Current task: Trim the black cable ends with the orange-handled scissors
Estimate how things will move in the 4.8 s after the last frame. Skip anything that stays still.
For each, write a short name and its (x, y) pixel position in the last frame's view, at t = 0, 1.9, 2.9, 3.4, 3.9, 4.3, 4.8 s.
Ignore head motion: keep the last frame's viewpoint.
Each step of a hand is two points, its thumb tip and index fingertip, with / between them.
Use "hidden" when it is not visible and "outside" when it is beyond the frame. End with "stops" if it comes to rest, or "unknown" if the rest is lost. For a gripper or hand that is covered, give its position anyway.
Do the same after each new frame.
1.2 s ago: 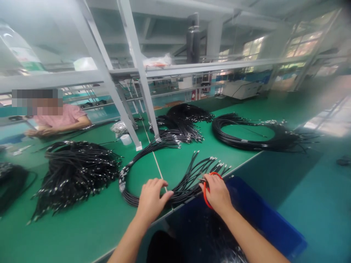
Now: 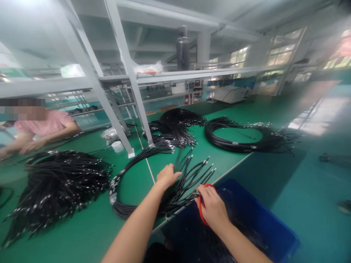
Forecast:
orange-handled scissors: (202, 203) outside outside outside outside outside (301, 262)
curved bundle of black cables: (115, 194) (122, 194) (122, 194) (122, 194) (121, 196) (131, 188) (131, 188)
single black cable: hidden (183, 216) (213, 234) outside (235, 258) (221, 258) (212, 259)
left hand: (177, 174)/(175, 170) (215, 220)/(216, 219) (259, 240)/(263, 243) (195, 181)/(193, 179) (190, 176)/(187, 170) (278, 261)/outside (266, 249)/(271, 259)
right hand: (199, 197)/(196, 190) (250, 262)/(250, 251) (292, 239)/(293, 231) (292, 251)/(297, 242) (289, 245)/(293, 234) (287, 244)/(294, 236) (275, 231)/(281, 223)

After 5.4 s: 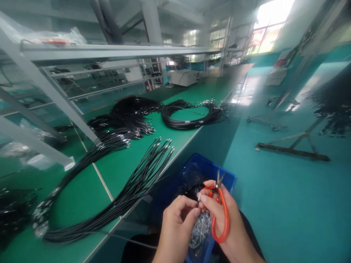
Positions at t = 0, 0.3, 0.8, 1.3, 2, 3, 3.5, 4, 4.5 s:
orange-handled scissors: (218, 205) (218, 207) (212, 209) (211, 208) (211, 206) (202, 222) (202, 228) (203, 226) (204, 224)
single black cable: (151, 246) (150, 246) (144, 242) (143, 243) (146, 247) (143, 233) (147, 225) stops
left hand: (201, 209)/(202, 212) (198, 208)/(197, 213) (191, 199)/(190, 206) (183, 198)/(184, 197) (194, 211)/(193, 212) (184, 199)/(184, 202) (185, 202)/(188, 205) (184, 201)/(188, 204) (186, 203)/(190, 207)
right hand: (202, 194)/(206, 184) (203, 195)/(206, 189) (197, 202)/(200, 193) (197, 199)/(200, 191) (195, 194)/(200, 186) (195, 212)/(194, 196) (185, 220)/(189, 221) (187, 215)/(191, 221) (188, 216)/(190, 219)

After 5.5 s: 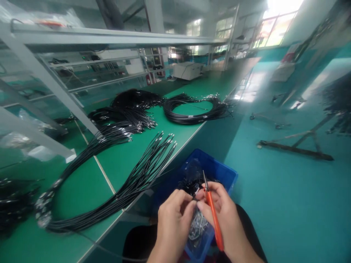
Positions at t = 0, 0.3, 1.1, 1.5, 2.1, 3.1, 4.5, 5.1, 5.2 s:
orange-handled scissors: (212, 208) (222, 219) (220, 224) (228, 209) (239, 206) (222, 205) (211, 201) (209, 205) (202, 206)
single black cable: (140, 259) (128, 261) outside hidden hidden hidden hidden hidden hidden
single black cable: hidden hidden hidden hidden (158, 208) (162, 201) (144, 213) stops
left hand: (192, 202)/(193, 209) (190, 198)/(186, 204) (192, 207)/(193, 211) (148, 190)/(151, 192) (215, 210)/(219, 213) (205, 204)/(205, 197) (191, 203)/(193, 205) (193, 200)/(189, 208) (195, 202)/(191, 209)
right hand: (197, 201)/(205, 188) (210, 223)/(202, 213) (203, 230)/(206, 217) (220, 200)/(214, 194) (223, 194)/(227, 185) (208, 194)/(210, 186) (197, 191)/(198, 193) (199, 195)/(205, 182) (197, 196)/(199, 185)

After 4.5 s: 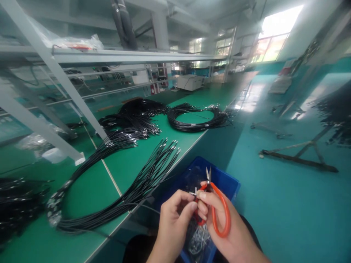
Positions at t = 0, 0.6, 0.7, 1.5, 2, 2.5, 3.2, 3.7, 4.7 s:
orange-handled scissors: (214, 201) (212, 205) (206, 205) (207, 218) (208, 217) (211, 219) (216, 201) (214, 206) (218, 218)
single black cable: (154, 210) (154, 211) (154, 211) (153, 202) (155, 203) (155, 203) (160, 208) (157, 210) (151, 209)
left hand: (196, 202)/(197, 205) (198, 199)/(193, 208) (200, 201)/(196, 208) (191, 196)/(191, 198) (192, 195)/(194, 197) (192, 196)/(193, 199) (200, 202)/(201, 209) (197, 201)/(198, 207) (193, 199)/(191, 204)
right hand: (201, 192)/(202, 193) (203, 195)/(208, 184) (201, 197)/(203, 185) (191, 214)/(193, 213) (193, 211)/(195, 213) (196, 216)/(196, 215) (201, 189)/(209, 180) (201, 197)/(205, 186) (212, 215)/(203, 220)

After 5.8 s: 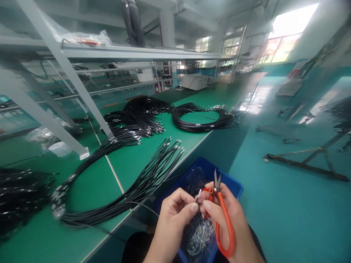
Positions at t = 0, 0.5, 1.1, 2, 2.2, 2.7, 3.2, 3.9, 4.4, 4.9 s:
orange-handled scissors: (220, 210) (225, 213) (242, 210) (255, 200) (257, 198) (247, 212) (240, 210) (224, 216) (224, 212) (221, 209)
single black cable: (154, 212) (148, 210) (160, 199) hidden hidden hidden hidden hidden hidden hidden
single black cable: hidden hidden hidden (190, 196) (167, 202) (170, 215) (167, 218) (156, 216) (154, 216) (153, 214)
left hand: (200, 204)/(195, 211) (191, 198)/(191, 202) (206, 213)/(209, 216) (181, 200)/(184, 194) (219, 209)/(221, 206) (222, 210)/(220, 216) (217, 212)/(214, 219) (204, 204)/(202, 208) (196, 199)/(196, 200) (194, 197)/(195, 190)
right hand: (202, 200)/(207, 188) (207, 206)/(207, 193) (227, 195)/(230, 186) (238, 185)/(243, 178) (242, 182)/(247, 178) (230, 195)/(234, 186) (223, 195)/(228, 187) (209, 203)/(212, 195) (210, 197)/(212, 191) (208, 195)/(209, 189)

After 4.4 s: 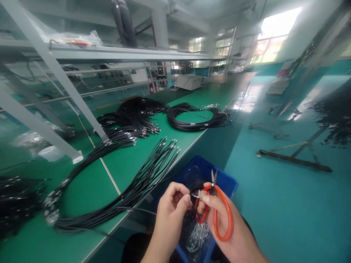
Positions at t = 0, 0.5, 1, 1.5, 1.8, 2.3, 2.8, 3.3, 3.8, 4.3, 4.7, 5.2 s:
orange-handled scissors: (217, 205) (214, 202) (214, 200) (211, 200) (208, 204) (206, 220) (206, 215) (213, 218) (211, 216) (224, 208) (225, 207) (226, 216)
single black cable: (151, 213) (150, 212) (153, 210) (153, 211) (154, 212) (146, 208) (154, 203) (154, 204) (156, 204) (158, 205) (161, 210) (152, 214)
left hand: (191, 195)/(192, 196) (189, 193)/(191, 186) (196, 204)/(196, 202) (196, 202)/(193, 207) (197, 201)/(192, 207) (184, 189)/(183, 193) (190, 194)/(191, 196) (190, 192)/(194, 190) (192, 195)/(197, 196) (196, 196)/(199, 199) (202, 201)/(204, 209) (194, 196)/(193, 202)
right hand: (205, 192)/(206, 186) (203, 190)/(203, 185) (201, 191)/(202, 184) (197, 189)/(203, 180) (200, 195)/(204, 183) (200, 214)/(200, 198) (190, 210)/(191, 208) (200, 216)/(198, 216) (198, 209)/(195, 211) (208, 206)/(213, 194) (208, 192)/(213, 185) (215, 218)/(207, 209)

